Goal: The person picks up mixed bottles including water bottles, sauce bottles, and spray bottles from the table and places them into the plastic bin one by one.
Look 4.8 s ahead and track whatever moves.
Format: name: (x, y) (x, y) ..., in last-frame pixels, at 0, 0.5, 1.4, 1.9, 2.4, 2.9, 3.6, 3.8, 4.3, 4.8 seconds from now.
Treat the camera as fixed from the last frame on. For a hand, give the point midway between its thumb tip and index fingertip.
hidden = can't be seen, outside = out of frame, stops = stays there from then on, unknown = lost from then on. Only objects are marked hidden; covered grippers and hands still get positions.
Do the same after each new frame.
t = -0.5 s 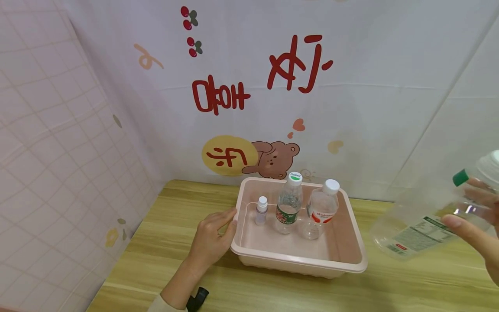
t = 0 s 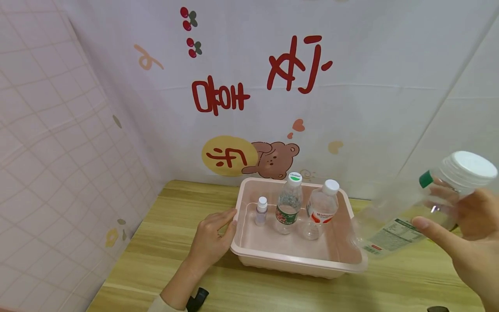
large clear bottle with wide white cap: (417, 217) (376, 217) (316, 217) (292, 220) (276, 228) (270, 230) stops

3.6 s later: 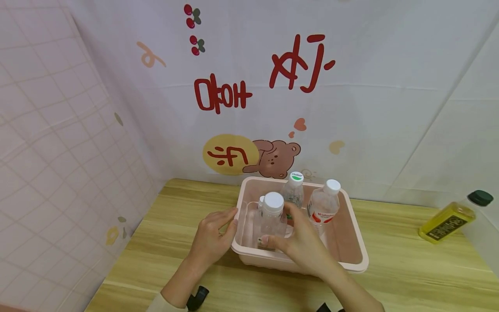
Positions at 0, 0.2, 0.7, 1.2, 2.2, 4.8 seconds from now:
yellow oil bottle with dark green cap: (452, 219) (452, 219) (452, 219) (452, 219) (452, 219) (446, 206)
right hand: (270, 223) (270, 223) (273, 222) (288, 219) (348, 209) (461, 190)

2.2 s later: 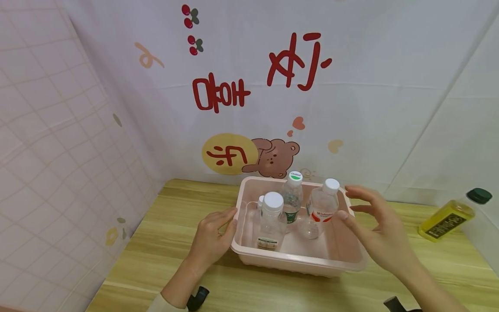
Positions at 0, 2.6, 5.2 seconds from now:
yellow oil bottle with dark green cap: (451, 217) (445, 205) hidden
right hand: (345, 205) (460, 188) unknown

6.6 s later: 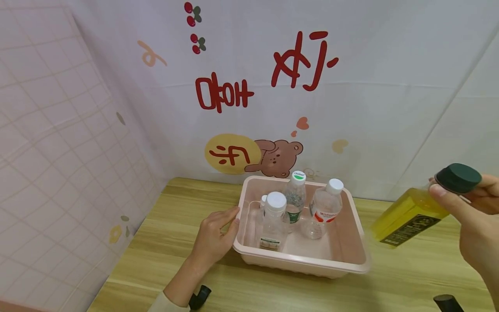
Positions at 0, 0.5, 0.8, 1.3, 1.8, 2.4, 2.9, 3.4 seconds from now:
yellow oil bottle with dark green cap: (417, 212) (381, 209) (360, 213) (337, 223) (326, 230) (319, 234) stops
right hand: (442, 181) (400, 185) (373, 191) (344, 206) (331, 214) (324, 221) (321, 223) (326, 224)

